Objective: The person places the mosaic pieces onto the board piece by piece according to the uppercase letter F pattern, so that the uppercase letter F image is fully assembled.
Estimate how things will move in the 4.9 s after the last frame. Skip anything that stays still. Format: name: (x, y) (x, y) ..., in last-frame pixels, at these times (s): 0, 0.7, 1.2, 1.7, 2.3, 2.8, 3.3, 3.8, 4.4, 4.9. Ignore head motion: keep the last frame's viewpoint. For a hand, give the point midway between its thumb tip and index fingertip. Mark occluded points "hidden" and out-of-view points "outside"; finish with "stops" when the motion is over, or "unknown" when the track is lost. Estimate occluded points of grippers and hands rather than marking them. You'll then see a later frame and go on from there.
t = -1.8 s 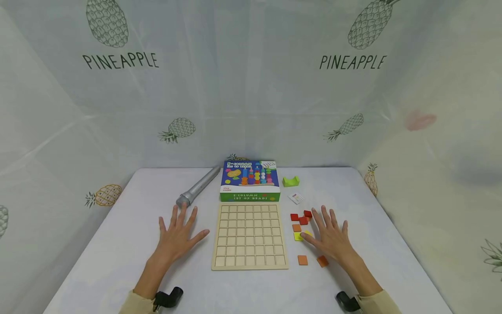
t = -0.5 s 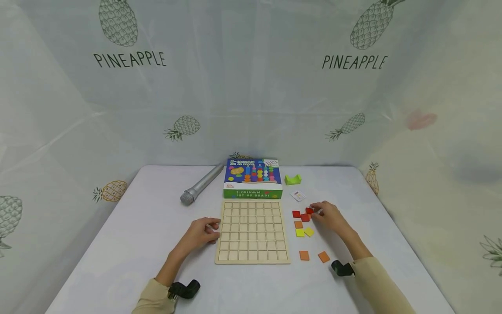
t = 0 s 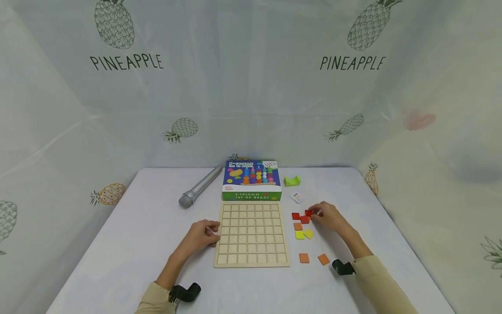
red square tile: (308, 212) (306, 212) (289, 210) (268, 213) (259, 213) stops
right hand: (313, 216) (310, 215) (292, 213) (271, 216) (261, 217) (261, 217) (263, 217) (287, 217) (305, 223) (306, 223)

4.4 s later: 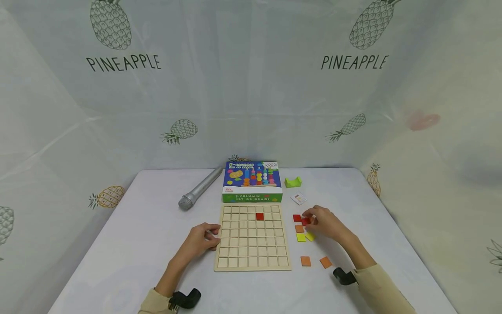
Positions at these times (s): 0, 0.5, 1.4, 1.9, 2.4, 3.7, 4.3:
red square tile: (306, 222) (305, 222) (292, 218) (266, 216) (254, 216) stops
right hand: (307, 225) (307, 225) (292, 222) (266, 219) (254, 221) (253, 220) (284, 218)

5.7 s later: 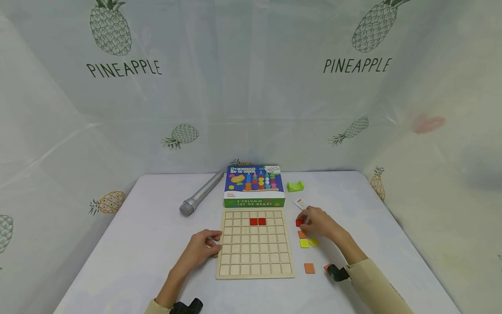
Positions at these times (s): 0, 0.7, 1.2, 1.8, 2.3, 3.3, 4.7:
red square tile: (300, 222) (288, 220) (261, 219) (245, 221) stops
right hand: (302, 227) (290, 223) (262, 223) (245, 225) (245, 225) (312, 231) (309, 237)

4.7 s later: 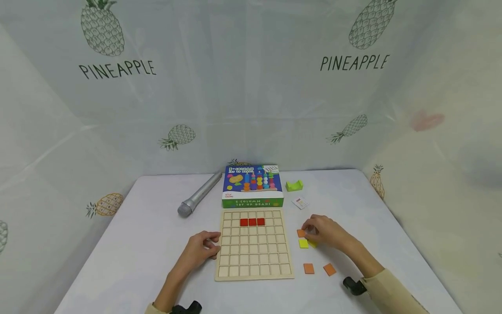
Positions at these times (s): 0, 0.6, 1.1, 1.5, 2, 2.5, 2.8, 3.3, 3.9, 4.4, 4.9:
orange square tile: (301, 233) (300, 230) (276, 228) (256, 230) (246, 230) stops
right hand: (307, 237) (306, 234) (279, 232) (260, 233) (249, 234) (247, 234) (247, 233) (247, 234) (276, 228) (311, 225) (314, 226)

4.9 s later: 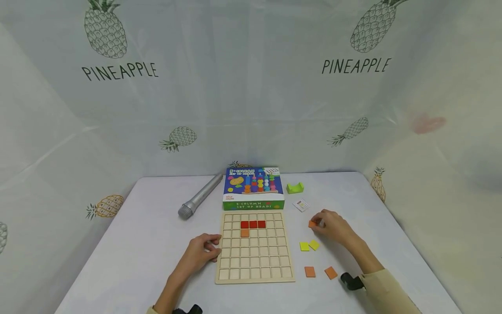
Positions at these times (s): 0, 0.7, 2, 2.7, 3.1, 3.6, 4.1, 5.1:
orange square tile: (312, 225) (312, 225) (257, 240) (244, 243) stops
right hand: (315, 229) (315, 230) (258, 244) (245, 247) (244, 246) (274, 250) (310, 274) (312, 277)

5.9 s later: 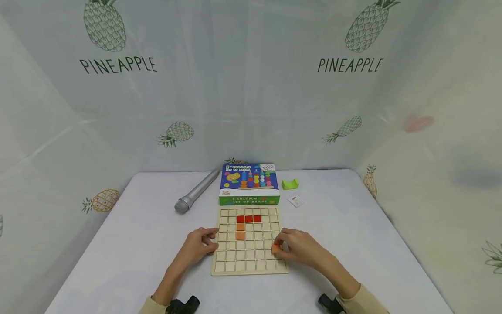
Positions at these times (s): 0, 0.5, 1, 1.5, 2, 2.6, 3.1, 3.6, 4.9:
orange square tile: (275, 249) (253, 246) (242, 246) stops
orange square tile: (323, 264) (323, 264) (323, 264) (323, 264) (323, 264) (323, 264) (323, 262) (322, 262) (272, 252)
right hand: (277, 254) (253, 250) (241, 249) (240, 250) (264, 248) (319, 263) (325, 269) (324, 268) (273, 257)

